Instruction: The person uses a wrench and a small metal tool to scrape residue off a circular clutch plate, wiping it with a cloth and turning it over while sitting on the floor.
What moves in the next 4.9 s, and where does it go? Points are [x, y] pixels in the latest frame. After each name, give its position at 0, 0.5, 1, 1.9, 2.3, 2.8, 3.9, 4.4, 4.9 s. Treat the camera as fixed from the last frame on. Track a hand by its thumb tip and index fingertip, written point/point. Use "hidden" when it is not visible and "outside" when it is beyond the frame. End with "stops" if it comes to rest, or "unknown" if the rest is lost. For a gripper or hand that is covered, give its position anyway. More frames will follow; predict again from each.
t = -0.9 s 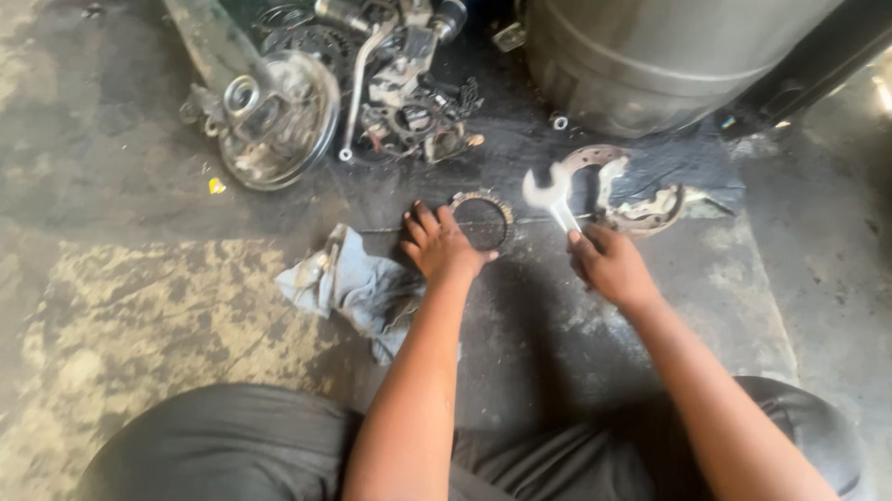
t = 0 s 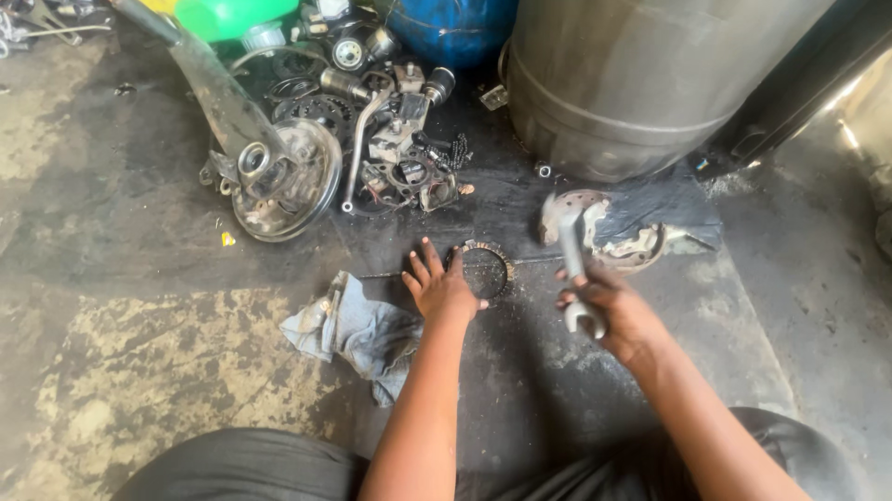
large silver open-end wrench: [574, 267] [579, 311] [566, 276] [588, 252] [587, 254] [563, 317] [554, 313] [573, 258] [547, 313]
right hand: [577, 285]/[570, 253] [596, 323]/[606, 316] [571, 301]/[575, 296] [595, 270]/[608, 276] [586, 281]/[600, 288] [566, 308]/[579, 309] [568, 315]/[575, 318] [566, 284]/[573, 289] [559, 304]/[569, 308]

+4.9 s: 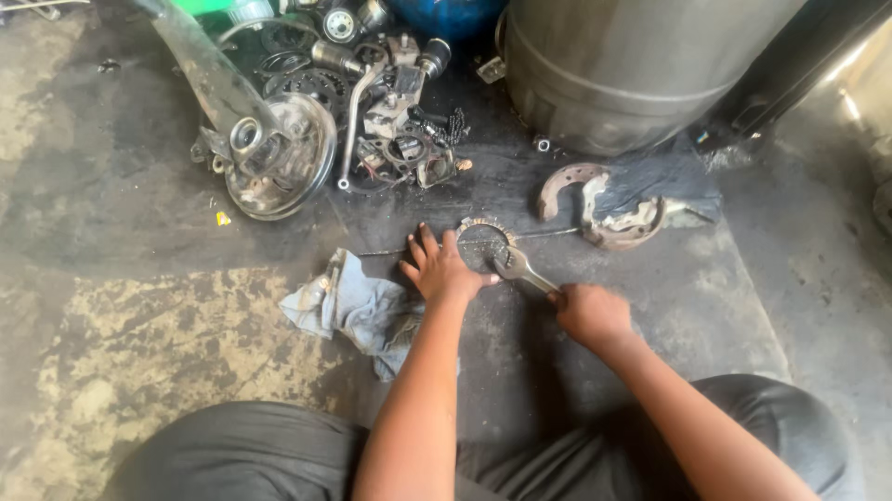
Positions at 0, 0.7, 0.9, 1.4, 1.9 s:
large silver open-end wrench: [546, 287] [555, 283] [585, 204] [599, 227] [603, 227]
ring-shaped clutch plate: [482, 248] [486, 240] [485, 229] [483, 246] [487, 219]
left hand: [497, 278]/[450, 230] [498, 274]/[450, 226] [496, 273]/[448, 222] [496, 275]/[444, 226] [492, 223]/[478, 222]
right hand: [558, 277]/[568, 281] [557, 275]/[569, 289] [577, 243]/[588, 250] [596, 233]/[594, 247] [602, 234]/[592, 248]

